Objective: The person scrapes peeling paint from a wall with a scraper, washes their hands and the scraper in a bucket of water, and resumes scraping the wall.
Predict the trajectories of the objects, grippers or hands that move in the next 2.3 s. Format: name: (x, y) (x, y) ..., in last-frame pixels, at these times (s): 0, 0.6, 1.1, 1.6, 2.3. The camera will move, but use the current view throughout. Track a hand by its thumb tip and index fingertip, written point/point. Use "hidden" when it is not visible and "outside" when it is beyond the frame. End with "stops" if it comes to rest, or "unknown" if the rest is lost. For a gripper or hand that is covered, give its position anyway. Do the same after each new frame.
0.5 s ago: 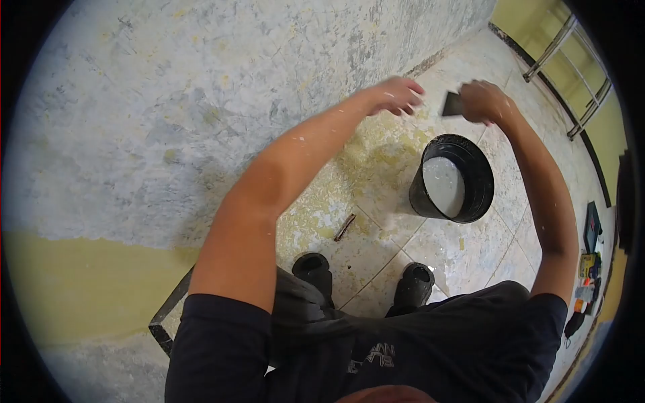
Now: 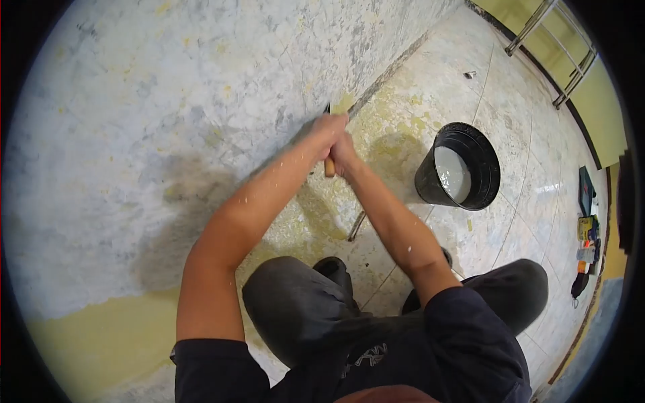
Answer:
scraper with dark blade and wooden handle: (329, 139) (305, 157) (311, 153) (321, 145) (324, 138)
left hand: (346, 116)/(344, 130) (316, 147)/(315, 155) (304, 160)/(305, 171) (320, 144)/(314, 143) (326, 143)/(321, 143)
right hand: (330, 123)/(319, 128) (307, 148)/(293, 144) (313, 148)/(310, 147) (321, 134)/(315, 135) (326, 132)/(317, 135)

